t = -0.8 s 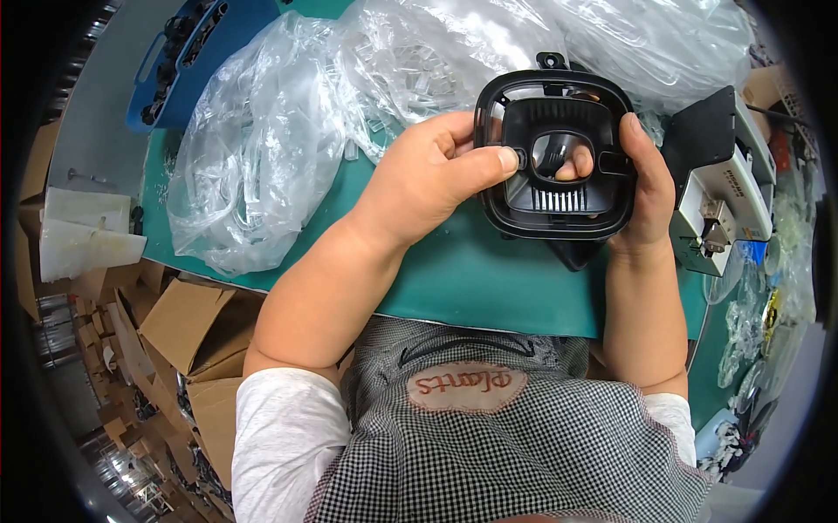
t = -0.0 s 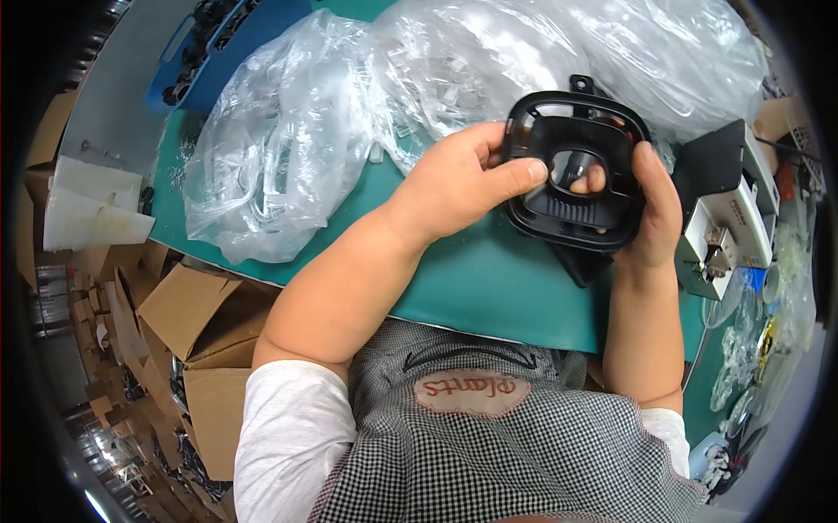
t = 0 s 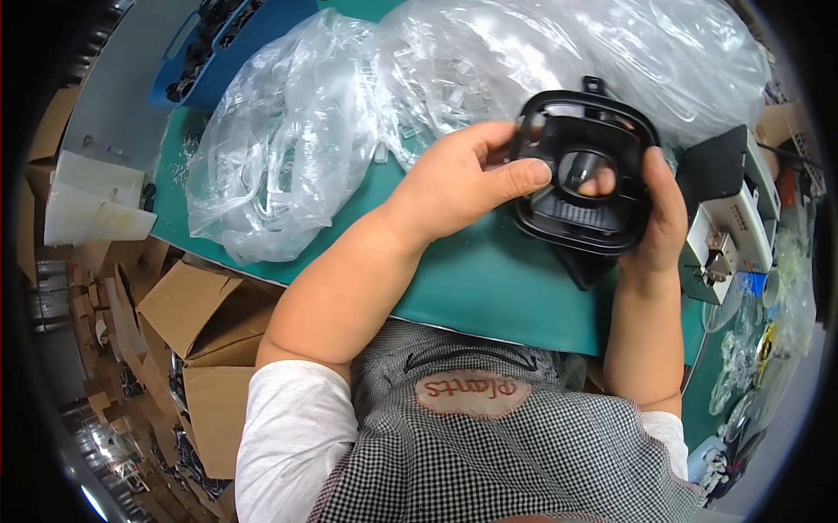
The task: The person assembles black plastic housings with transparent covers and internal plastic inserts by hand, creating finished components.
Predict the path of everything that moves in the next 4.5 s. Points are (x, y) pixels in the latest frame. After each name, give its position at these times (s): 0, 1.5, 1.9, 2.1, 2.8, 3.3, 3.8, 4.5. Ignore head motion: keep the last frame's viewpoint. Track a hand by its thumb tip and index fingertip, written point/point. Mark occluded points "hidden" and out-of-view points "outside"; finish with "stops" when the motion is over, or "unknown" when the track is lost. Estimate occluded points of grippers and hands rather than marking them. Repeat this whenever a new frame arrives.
black plastic housing: (585, 171) (600, 152) (566, 165) (553, 173) (550, 174) (540, 177) (540, 184) (536, 189)
small clear plastic insert: hidden hidden (508, 122) (521, 150) (545, 171) (579, 197) (577, 202) (570, 199)
left hand: (540, 167)/(550, 148) (460, 101)/(457, 73) (505, 140)/(504, 108) (520, 160)/(519, 137) (536, 191)/(557, 151) (567, 208)/(575, 186) (564, 213)/(574, 194) (549, 200)/(532, 184)
right hand: (658, 147)/(608, 131) (669, 141)/(628, 131) (630, 138)/(591, 137) (612, 140)/(572, 144) (615, 137)/(570, 145) (622, 144)/(562, 142) (613, 147)/(561, 154) (596, 149)/(543, 160)

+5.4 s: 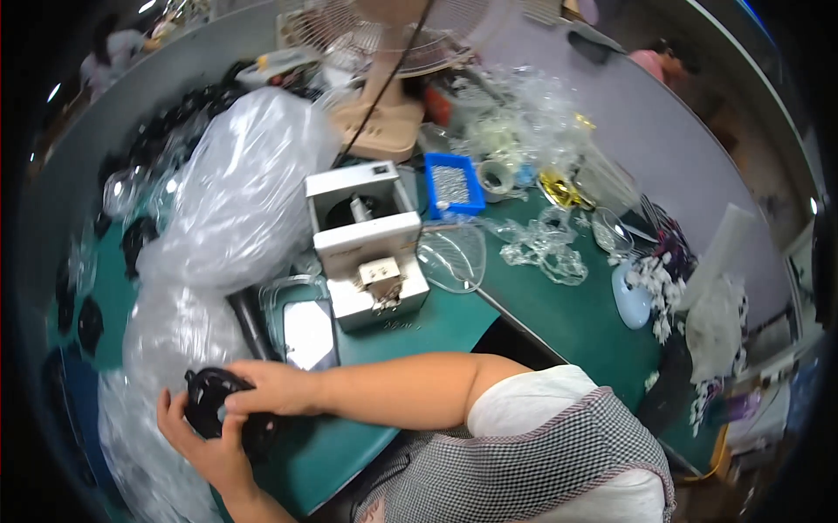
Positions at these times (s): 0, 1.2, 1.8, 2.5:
black plastic housing: (223, 405) (211, 382) (218, 394) (227, 384)
small clear plastic insert: hidden (222, 351) (230, 358) (240, 354)
left hand: (229, 409)/(178, 394) (188, 386)/(189, 373) (183, 400)/(187, 384) (195, 385)/(196, 371)
right hand: (229, 405)/(216, 392) (289, 460)/(246, 423) (448, 412)/(424, 414) (469, 305)/(449, 295)

